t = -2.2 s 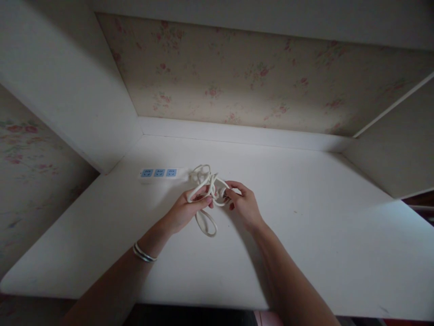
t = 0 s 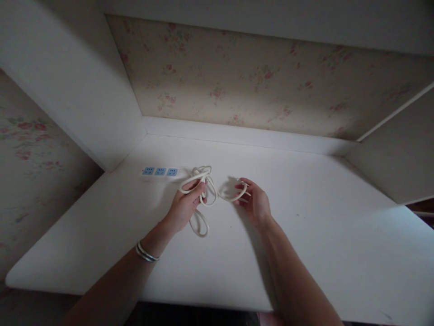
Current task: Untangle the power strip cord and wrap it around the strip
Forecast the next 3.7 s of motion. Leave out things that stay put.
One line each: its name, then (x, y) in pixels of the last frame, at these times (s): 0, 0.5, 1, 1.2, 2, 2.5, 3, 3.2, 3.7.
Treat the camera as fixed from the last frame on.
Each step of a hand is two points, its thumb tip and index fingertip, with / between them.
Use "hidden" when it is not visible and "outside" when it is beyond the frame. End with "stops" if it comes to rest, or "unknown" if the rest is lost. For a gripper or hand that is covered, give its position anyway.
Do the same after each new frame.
left hand: (206, 184)/(208, 182) (205, 189)/(211, 186) (211, 193)/(210, 191) (210, 193)/(209, 191) (203, 185)/(208, 191) (204, 187)/(210, 192) (203, 190)/(207, 187) (207, 189)/(210, 192) (198, 181)/(199, 176)
right hand: (244, 185)/(241, 179) (224, 200)/(222, 188) (252, 179)/(255, 177) (257, 177)/(261, 176) (252, 178)/(256, 177) (248, 179)/(252, 179) (247, 180)/(250, 180) (244, 182)/(246, 180) (239, 186)/(239, 183)

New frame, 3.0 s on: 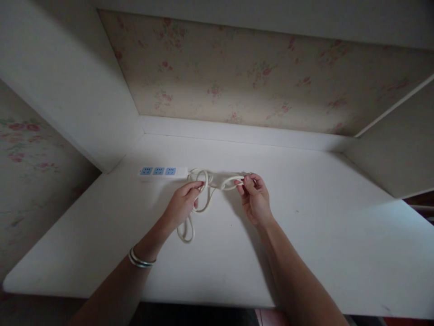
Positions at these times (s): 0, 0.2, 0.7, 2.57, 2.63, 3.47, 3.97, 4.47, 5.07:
left hand: (202, 189)/(206, 186) (206, 188)/(209, 191) (197, 181)/(198, 176) (202, 189)/(211, 189) (202, 187)/(211, 191) (202, 188)/(211, 195) (213, 207)/(220, 208) (215, 196)/(226, 202) (217, 209)/(217, 211)
right hand: (245, 178)/(249, 178) (242, 180)/(245, 178) (238, 184)/(238, 182) unknown

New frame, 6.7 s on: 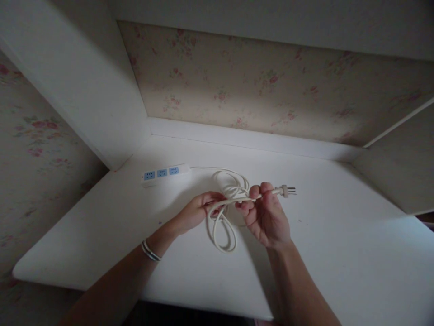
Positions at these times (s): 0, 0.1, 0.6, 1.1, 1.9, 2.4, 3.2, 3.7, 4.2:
left hand: (224, 205)/(226, 199) (223, 202)/(226, 200) (225, 219)/(229, 204) (221, 207)/(223, 202) (190, 174)/(189, 186) (191, 177)/(192, 182) (189, 175)/(189, 182) (191, 176)/(189, 185) (197, 179)/(196, 189)
right hand: (268, 193)/(263, 192) (280, 188)/(276, 186) (288, 183)/(284, 183) (328, 161)/(321, 169) (389, 195)/(396, 194) (336, 194)/(337, 197) (297, 194)/(292, 203) (257, 227)/(258, 224) (211, 197)/(213, 200)

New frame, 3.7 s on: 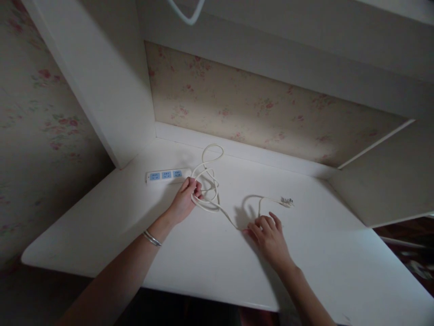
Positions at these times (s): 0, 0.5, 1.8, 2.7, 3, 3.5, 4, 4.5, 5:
left hand: (197, 180)/(194, 188) (201, 183)/(200, 192) (205, 186)/(203, 196) (203, 197)/(205, 195) (206, 200)/(210, 198) (212, 209)/(219, 207) (211, 209)/(218, 211) (211, 210)/(217, 211) (207, 198)/(209, 199)
right hand: (247, 229)/(249, 227) (211, 200)/(211, 203) (249, 218)/(252, 209) (229, 230)/(225, 224) (218, 212)/(216, 204) (214, 206)/(217, 203) (233, 244)/(224, 250) (188, 192)/(201, 192) (313, 173)/(308, 179)

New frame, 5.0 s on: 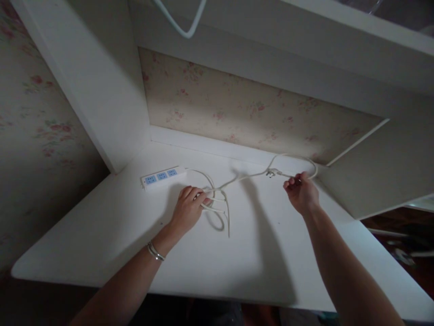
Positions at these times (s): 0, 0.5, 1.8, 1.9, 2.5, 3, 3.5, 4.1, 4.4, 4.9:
white power strip with blue sockets and cord: (164, 176) (165, 176) (167, 176) (167, 176) (168, 175) (168, 175) (168, 176) (166, 174) (170, 170) (180, 164)
left hand: (206, 200)/(207, 201) (201, 195)/(205, 194) (209, 201)/(210, 195) (210, 202)/(211, 195) (187, 193)/(196, 186) (205, 240)/(208, 245) (221, 211)/(223, 214) (204, 211)/(206, 217) (181, 178)/(187, 184) (213, 141)/(218, 146)
right hand: (304, 172)/(300, 177) (299, 203)/(298, 205) (219, 194)/(215, 203) (221, 195)/(217, 203) (249, 194)/(247, 195) (251, 191)/(246, 192) (233, 195)/(227, 202) (246, 187)/(240, 190) (251, 186)/(248, 190) (241, 183)/(240, 175)

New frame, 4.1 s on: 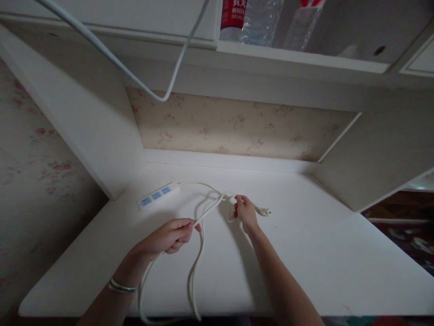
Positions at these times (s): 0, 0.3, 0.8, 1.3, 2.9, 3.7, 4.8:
white power strip with blue sockets and cord: (159, 195) (161, 191) (160, 189) (162, 201) (155, 214) (167, 228) (178, 241)
left hand: (194, 226)/(198, 232) (166, 199)/(174, 203) (187, 165)/(194, 166) (197, 140)/(204, 140) (156, 224)/(154, 216) (164, 244)/(164, 214) (170, 254)/(174, 217)
right hand: (238, 196)/(233, 199) (243, 193)/(242, 198) (229, 193)/(229, 186) (165, 191)/(167, 200) (280, 196)/(283, 193) unknown

